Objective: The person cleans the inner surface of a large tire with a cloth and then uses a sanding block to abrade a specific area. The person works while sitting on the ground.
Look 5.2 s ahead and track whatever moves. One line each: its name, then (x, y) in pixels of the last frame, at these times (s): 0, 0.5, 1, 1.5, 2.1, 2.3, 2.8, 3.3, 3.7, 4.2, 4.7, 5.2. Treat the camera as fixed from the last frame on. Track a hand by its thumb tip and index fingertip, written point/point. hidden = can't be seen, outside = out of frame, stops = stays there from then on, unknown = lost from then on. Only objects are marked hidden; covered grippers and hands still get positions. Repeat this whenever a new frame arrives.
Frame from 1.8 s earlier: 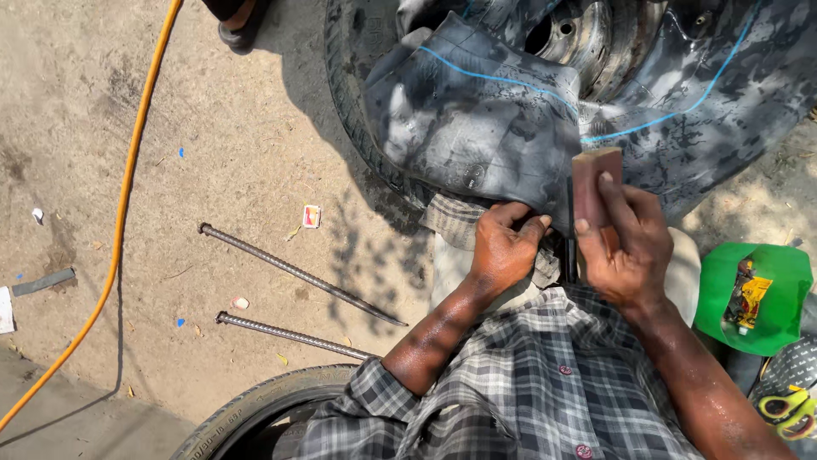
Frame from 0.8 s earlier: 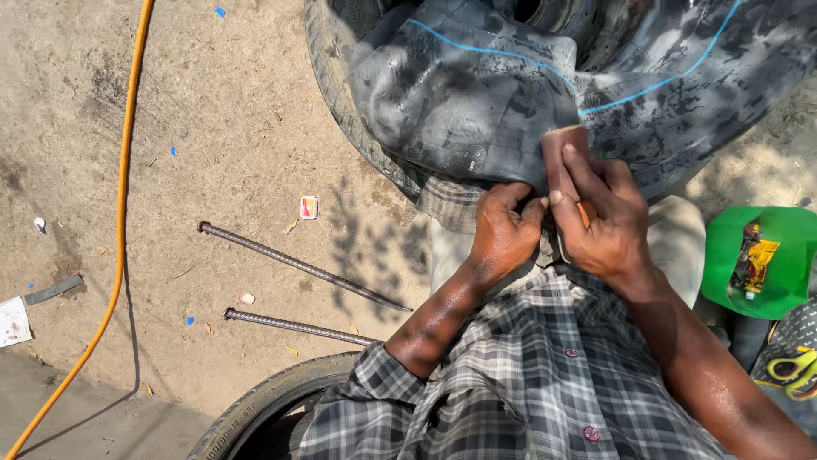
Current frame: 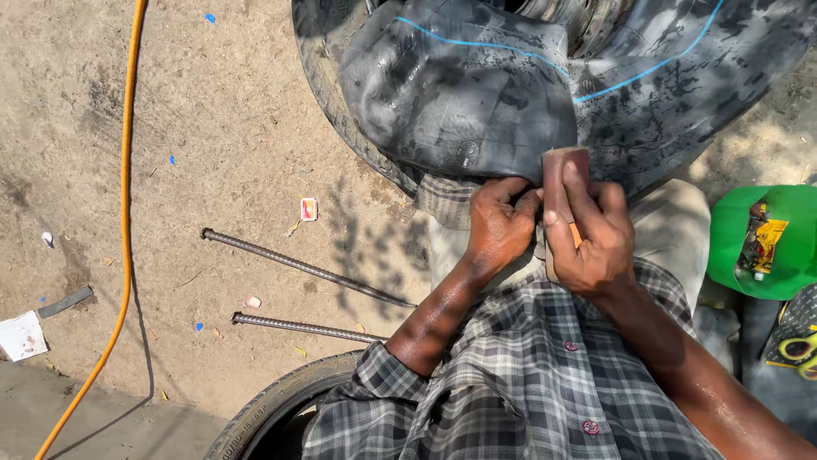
reddish-brown sanding block: (567, 204) (560, 152) (596, 127) (567, 211) (561, 130) (613, 162) (581, 185) (551, 127) (547, 151) (563, 97) (580, 118) (555, 183)
left hand: (530, 194)/(530, 195) (535, 192)/(533, 199) (536, 189)/(537, 191) (531, 187)/(530, 193) (530, 185)/(530, 190) (524, 194)/(524, 192) (524, 192)/(518, 187) (525, 189)/(528, 188) (524, 182)/(524, 180) stops
right hand: (545, 205)/(562, 159) (554, 170)/(577, 119) (564, 152)/(596, 98) (561, 190)/(590, 138) (562, 155)/(587, 104) (599, 147)/(627, 102) (572, 188)/(586, 142) (538, 174)/(555, 126) (537, 174)/(548, 133) (549, 134)/(569, 86) (548, 139)/(570, 88) (542, 169)/(558, 119)

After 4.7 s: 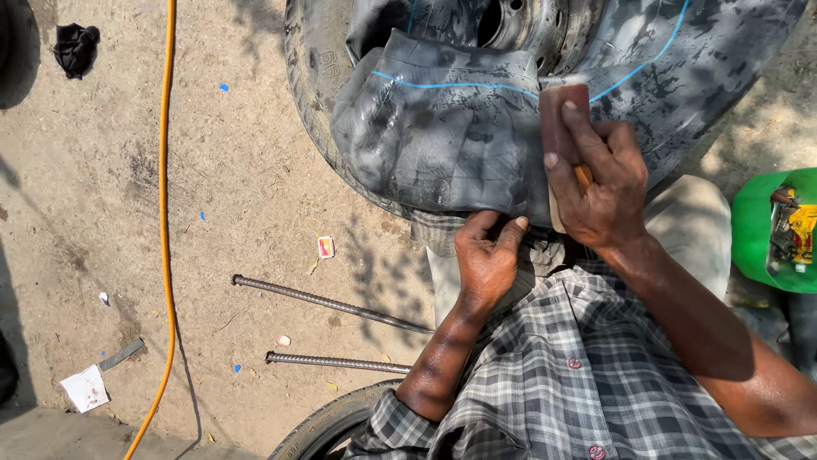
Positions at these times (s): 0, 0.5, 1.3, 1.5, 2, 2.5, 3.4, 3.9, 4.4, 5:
reddish-brown sanding block: (567, 148) (548, 214) (561, 196) (536, 190) (542, 155) (573, 190) (559, 239) (538, 181) (542, 147) (552, 231)
gray rubber inner tube with blue stripe: (546, 100) (542, 105) (540, 116) (543, 116) (549, 118) (552, 118) (559, 107) (545, 116) (556, 109) (557, 108)
left hand: (522, 212)/(518, 209) (517, 217)/(515, 210) (519, 228)/(514, 218) (522, 230)/(516, 224) (525, 233)/(521, 224) (524, 230)/(519, 221) (526, 230)/(521, 227) (525, 232)/(526, 230) (524, 225)/(524, 224) (521, 225)/(519, 220)
right hand: (538, 170)/(553, 121) (535, 200)/(544, 152) (542, 200)/(552, 151) (530, 205)/(531, 167) (536, 183)/(540, 144) (549, 195)/(559, 149) (544, 221)/(546, 179) (535, 193)/(543, 152) (540, 176)/(546, 131) (536, 213)/(545, 167)

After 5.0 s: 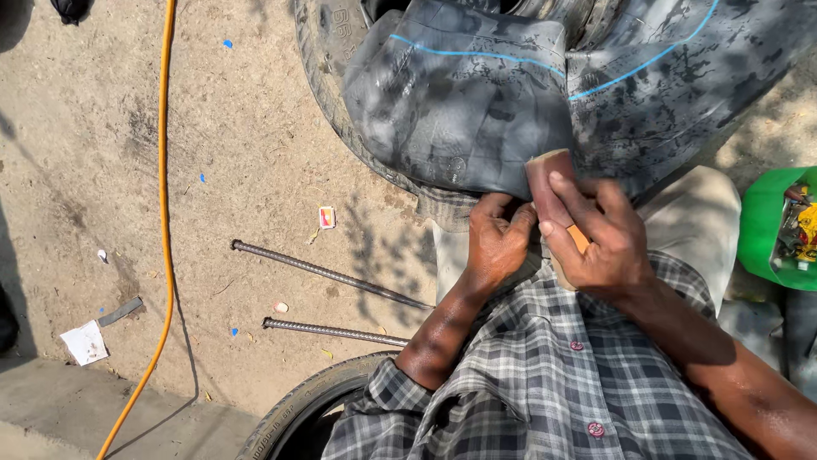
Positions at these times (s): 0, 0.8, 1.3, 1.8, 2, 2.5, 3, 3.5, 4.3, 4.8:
reddish-brown sanding block: (560, 211) (583, 184) (562, 197) (566, 224) (597, 149) (560, 237) (554, 178) (570, 136) (563, 155) (572, 223)
gray rubber inner tube with blue stripe: (567, 83) (578, 93) (545, 91) (565, 94) (559, 96) (559, 87) (554, 93) (557, 98) (558, 105) (572, 104)
left hand: (529, 207)/(528, 201) (506, 224)/(502, 214) (534, 222)/(530, 213) (534, 218)/(533, 212) (541, 217)/(539, 208) (531, 206)/(530, 196) (534, 216)/(533, 208) (534, 215)/(532, 207) (535, 220)/(537, 217) (535, 221)/(538, 222)
right hand: (544, 192)/(552, 144) (565, 176)/(584, 127) (564, 214)/(579, 167) (549, 221)/(564, 171) (573, 173)/(596, 116) (557, 204)/(568, 156) (548, 195)/(557, 147) (558, 175)/(573, 127) (559, 182)/(572, 137) (567, 201)/(582, 159)

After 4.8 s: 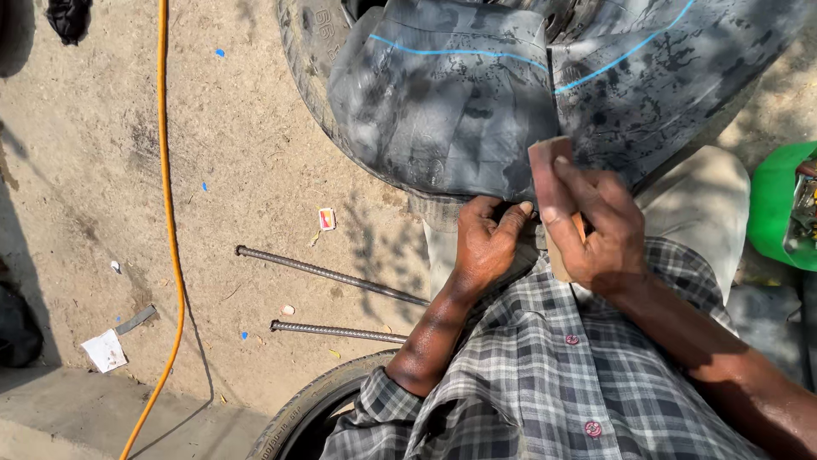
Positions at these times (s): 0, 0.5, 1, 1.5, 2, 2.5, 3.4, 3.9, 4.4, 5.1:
reddish-brown sanding block: (558, 202) (547, 170) (535, 114) (559, 117) (534, 179) (494, 140) (477, 120) (544, 105) (517, 171) (556, 179)
gray rubber inner tube with blue stripe: (553, 77) (547, 73) (543, 71) (531, 63) (525, 68) (516, 75) (530, 68) (555, 69) (532, 81) (530, 84)
right hand: (551, 180)/(565, 134) (540, 177)/(549, 132) (536, 140)/(547, 92) (533, 131)/(541, 83) (516, 169)/(509, 128) (502, 168)/(483, 132) (503, 152)/(488, 118) (529, 142)/(528, 95) (523, 199)/(509, 167) (527, 181)/(525, 146)

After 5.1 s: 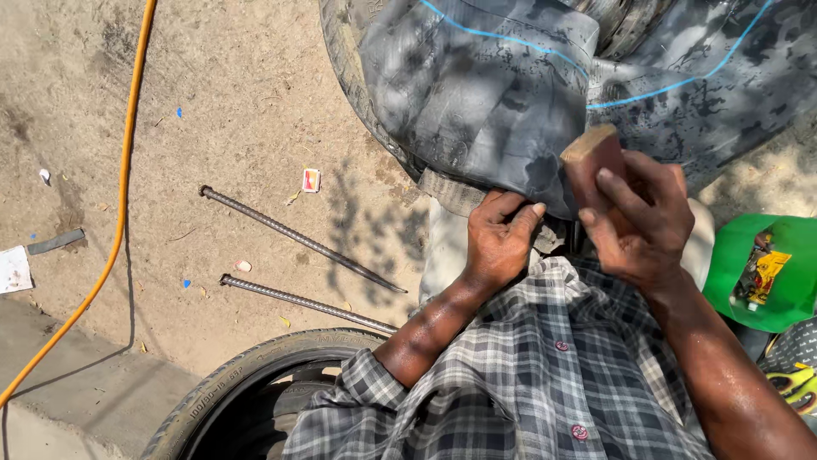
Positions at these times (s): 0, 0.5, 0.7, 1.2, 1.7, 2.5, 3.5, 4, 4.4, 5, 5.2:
reddish-brown sanding block: (601, 185) (586, 202) (522, 133) (520, 123) (529, 120) (511, 116) (583, 178) (568, 189) (581, 185) (567, 171) (570, 172)
gray rubber inner tube with blue stripe: (587, 87) (581, 77) (574, 78) (575, 73) (571, 73) (579, 72) (582, 81) (572, 78) (579, 85) (565, 82) (571, 78)
left hand: (539, 201)/(539, 198) (532, 196)/(532, 192) (528, 196)/(528, 196) (525, 193)/(527, 187) (525, 197)/(527, 187) (531, 202)/(524, 202) (533, 202)/(528, 200) (531, 204)/(527, 203) (531, 205)/(527, 203) (526, 195)/(521, 181) (527, 194)/(523, 184)
right hand: (566, 183)/(582, 146) (555, 193)/(567, 163) (529, 180)/(534, 145) (523, 175)/(531, 137) (529, 169)/(525, 130) (525, 169)/(524, 131) (553, 182)/(560, 146) (546, 189)/(545, 155) (557, 185)/(563, 143) (560, 189)/(571, 145) (555, 201)/(560, 156)

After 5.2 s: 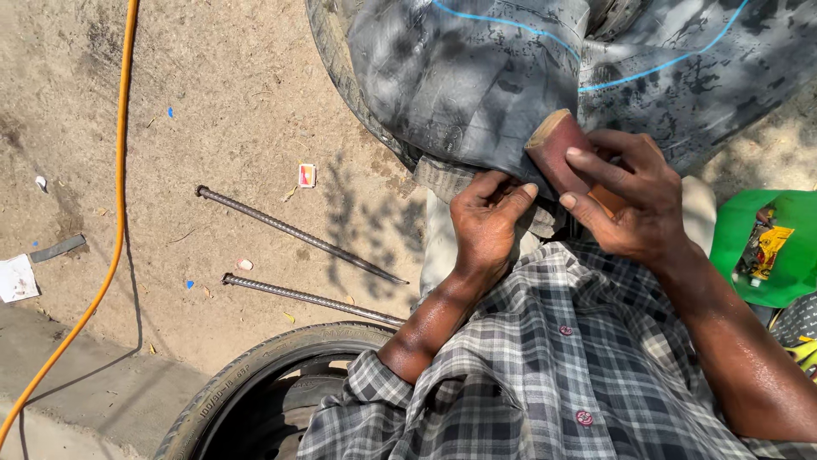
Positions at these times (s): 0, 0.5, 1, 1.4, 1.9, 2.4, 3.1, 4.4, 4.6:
reddish-brown sanding block: (576, 167) (594, 120) (592, 141) (574, 103) (586, 159) (571, 179) (603, 153) (569, 186) (578, 109)
gray rubber inner tube with blue stripe: (578, 74) (583, 69) (588, 68) (583, 63) (590, 80) (587, 68) (595, 82) (600, 63) (604, 53)
left hand: (530, 189)/(527, 179) (530, 190)/(529, 185) (533, 187)/(531, 185) (533, 189)/(532, 180) (537, 193)/(536, 191) (540, 194)/(534, 196) (542, 191)/(537, 192) (538, 192)/(537, 185) (543, 195)/(540, 192)
right hand: (559, 196)/(567, 151) (555, 154)/(567, 110) (556, 154)/(568, 116) (547, 147)/(553, 103) (567, 159)/(571, 119) (551, 187)/(555, 146) (569, 166)/(581, 129) (560, 171)/(575, 125) (565, 142)/(578, 95)

